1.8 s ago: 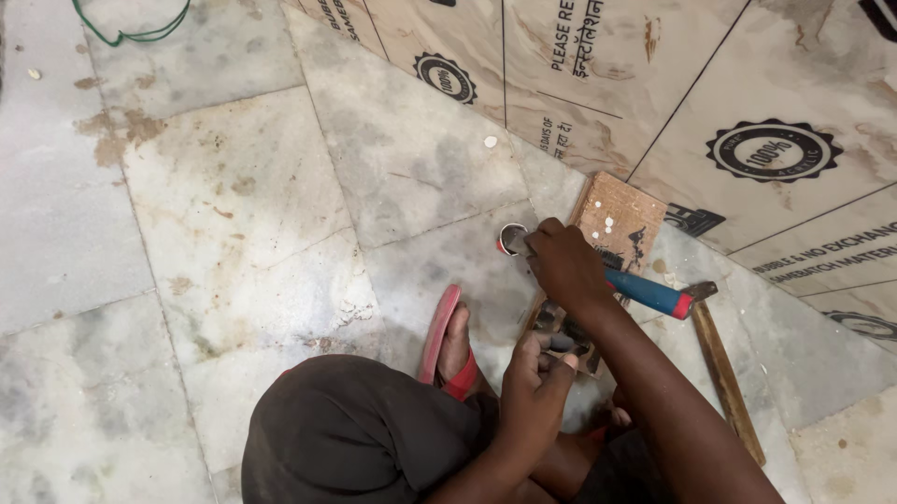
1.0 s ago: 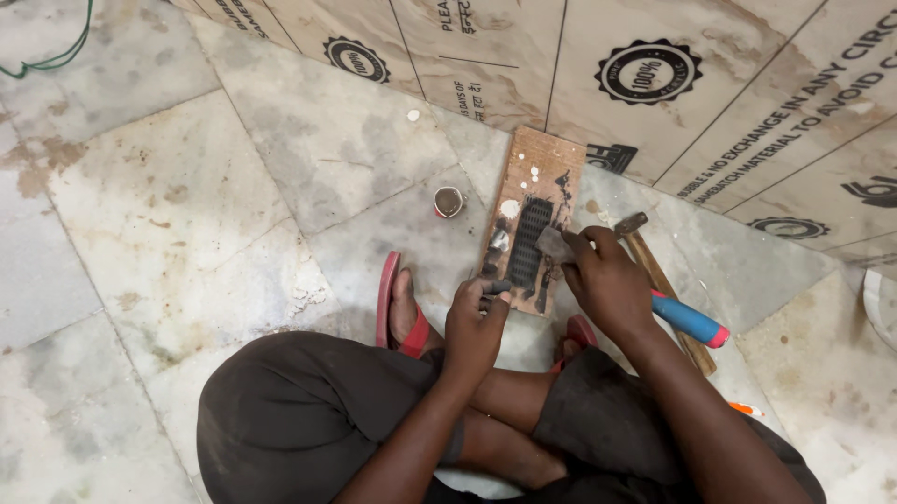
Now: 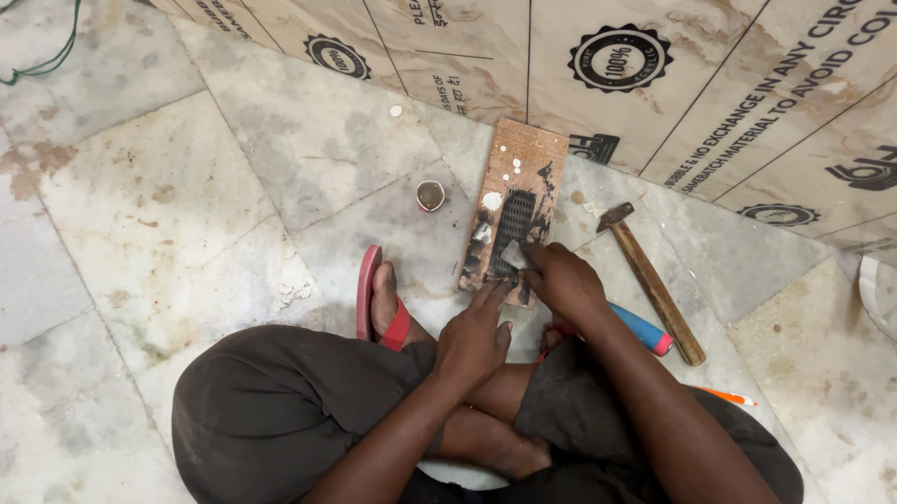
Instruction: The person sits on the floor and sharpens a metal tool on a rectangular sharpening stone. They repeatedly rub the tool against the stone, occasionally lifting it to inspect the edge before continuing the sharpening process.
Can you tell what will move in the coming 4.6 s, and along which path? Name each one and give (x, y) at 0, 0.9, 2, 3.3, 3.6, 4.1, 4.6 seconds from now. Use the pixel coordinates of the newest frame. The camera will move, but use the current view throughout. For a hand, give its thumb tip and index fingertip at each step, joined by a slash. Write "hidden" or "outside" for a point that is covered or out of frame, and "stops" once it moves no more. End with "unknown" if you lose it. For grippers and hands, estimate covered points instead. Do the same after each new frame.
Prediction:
chisel with blue and red handle: (589, 298) (590, 256) (587, 264) (583, 317) (589, 261) stops
left hand: (509, 326)/(505, 280) (493, 267)/(518, 218) (484, 261)/(515, 224) (481, 329)/(506, 276) (496, 271)/(518, 218) (494, 278)/(517, 226) (482, 281)/(509, 233)
right hand: (526, 275)/(525, 246) (535, 231)/(525, 205) (535, 240)/(523, 210) (529, 288)/(515, 254) (538, 241)/(527, 212) (535, 243)/(522, 213) (536, 248)/(524, 218)

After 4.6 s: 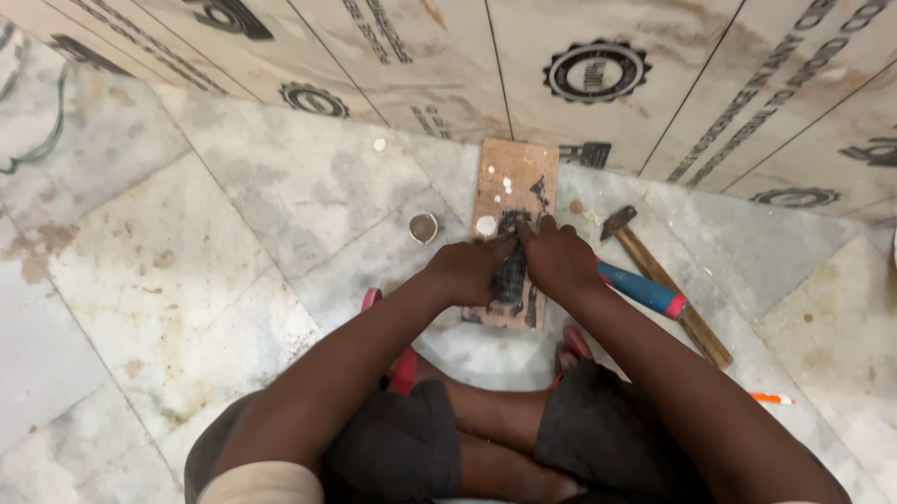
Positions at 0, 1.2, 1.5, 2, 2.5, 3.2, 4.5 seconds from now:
chisel with blue and red handle: (594, 269) (590, 274) (594, 301) (601, 302) (600, 326) (596, 279) (597, 266)
left hand: (486, 294)/(510, 241) (503, 297)/(515, 239) (496, 319)/(508, 264) (492, 324)/(511, 270) (495, 348)/(512, 292) (502, 299)/(514, 252) (510, 293)/(521, 233)
right hand: (539, 254)/(523, 224) (539, 255)/(524, 227) (530, 286)/(519, 251) (539, 286)/(523, 251) (535, 303)/(518, 269) (539, 268)/(521, 238) (542, 245)/(533, 223)

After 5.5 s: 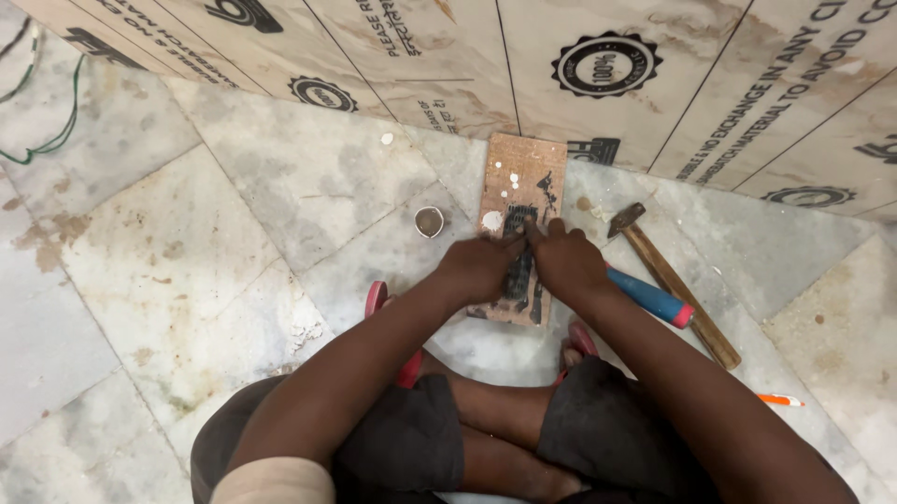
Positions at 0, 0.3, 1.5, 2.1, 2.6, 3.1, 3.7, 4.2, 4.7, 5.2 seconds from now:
chisel with blue and red handle: (603, 274) (606, 331) (606, 325) (612, 308) (611, 334) (612, 332) (614, 336) (614, 315) (616, 290) (606, 272)
left hand: (500, 287)/(523, 244) (499, 337)/(514, 304) (501, 332)/(513, 291) (512, 319)/(514, 286) (515, 345)/(519, 307) (507, 347)/(526, 301) (511, 347)/(529, 299) (512, 326)/(527, 282) (520, 304)/(529, 257) (513, 295)/(528, 240)
right hand: (547, 260)/(530, 227) (542, 311)/(525, 275) (542, 301)/(526, 268) (544, 292)/(526, 256) (550, 314)/(529, 278) (550, 314)/(535, 274) (551, 311)/(535, 278) (552, 301)/(539, 265) (557, 281)/(541, 237) (544, 249)/(539, 228)

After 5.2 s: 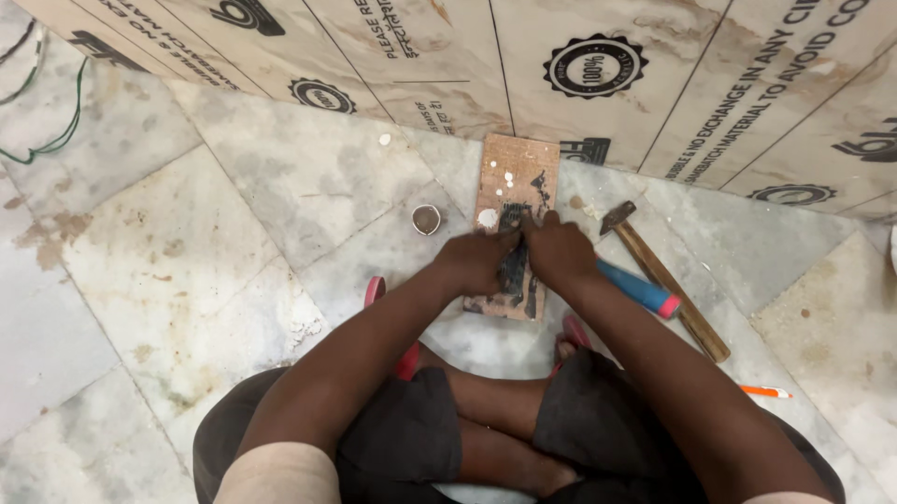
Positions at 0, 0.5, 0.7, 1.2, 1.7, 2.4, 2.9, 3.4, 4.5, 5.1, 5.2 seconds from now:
chisel with blue and red handle: (593, 265) (594, 259) (595, 303) (594, 284) (601, 274) (605, 325) (607, 319) (606, 311) (599, 317) (600, 320) (605, 285)
left hand: (503, 288)/(517, 235) (488, 276)/(513, 229) (491, 309)/(498, 281) (489, 288)/(506, 254) (492, 281)/(518, 250) (500, 325)/(518, 294) (510, 328)/(521, 283) (505, 324)/(514, 294) (494, 334)/(514, 282) (498, 335)/(513, 289) (512, 293)/(515, 264)
right hand: (533, 243)/(527, 223) (532, 240)/(517, 211) (534, 292)/(514, 251) (529, 260)/(519, 234) (545, 259)/(533, 233) (539, 309)/(528, 271) (547, 303)/(530, 270) (539, 304)/(528, 268) (537, 298)/(523, 264) (541, 304)/(522, 271) (540, 271)/(529, 247)

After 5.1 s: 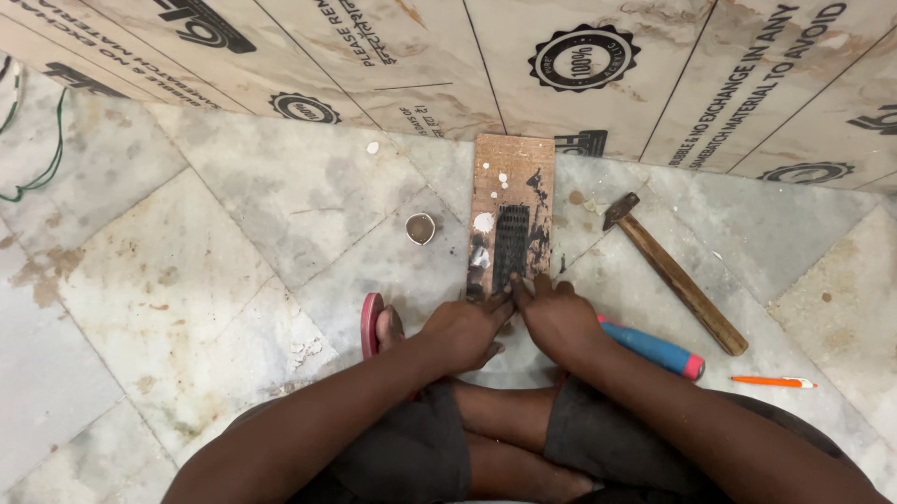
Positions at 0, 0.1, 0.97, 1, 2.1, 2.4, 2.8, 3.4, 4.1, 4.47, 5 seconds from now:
chisel with blue and red handle: (601, 325) (604, 289) (605, 333) (603, 338) (604, 332) (605, 282) (624, 274) (618, 359) (603, 358) (570, 273) (502, 232)
left hand: (498, 345)/(510, 297) (510, 300)/(512, 270) (499, 345)/(511, 302) (496, 354)/(510, 310) (497, 353)/(509, 312) (512, 291)/(519, 261) (519, 281)/(537, 242) (571, 301)/(567, 284) (555, 305)/(547, 313) (508, 260)/(505, 258) (517, 277)/(505, 264)
right hand: (540, 311)/(519, 278) (538, 277)/(526, 252) (538, 304)/(525, 276) (540, 313)/(523, 281) (540, 316)/(523, 285) (546, 265)/(544, 243) (560, 255)/(547, 231) (620, 272)/(576, 277) (612, 287)/(557, 324) (546, 275)/(537, 254) (480, 244)/(460, 228)

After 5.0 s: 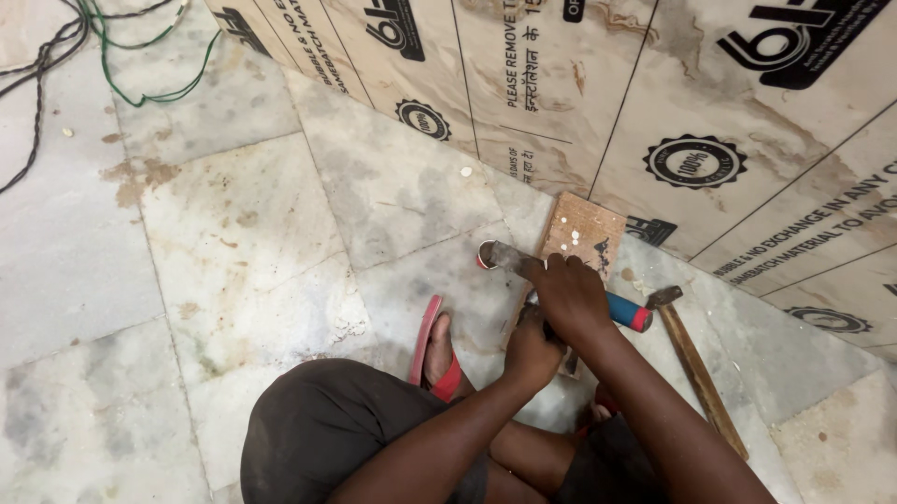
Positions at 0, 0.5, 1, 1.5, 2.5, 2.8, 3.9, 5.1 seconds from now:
chisel with blue and red handle: (569, 286) (562, 279) (581, 299) (665, 361) (636, 372) (634, 372) (638, 377) (634, 383)
left hand: (563, 331)/(552, 316) (563, 328)/(553, 311) (563, 333)/(553, 317) (595, 394)/(587, 379) (574, 384)/(585, 338) (582, 386)/(584, 335) (570, 378)/(572, 339) (549, 386)/(569, 343)
right hand: (545, 290)/(531, 271) (536, 281)/(522, 269) (562, 295)/(559, 274) (642, 347)/(636, 326) (595, 356)/(595, 320) (592, 355)/(595, 322) (590, 348)/(575, 318) (581, 348)/(572, 323)

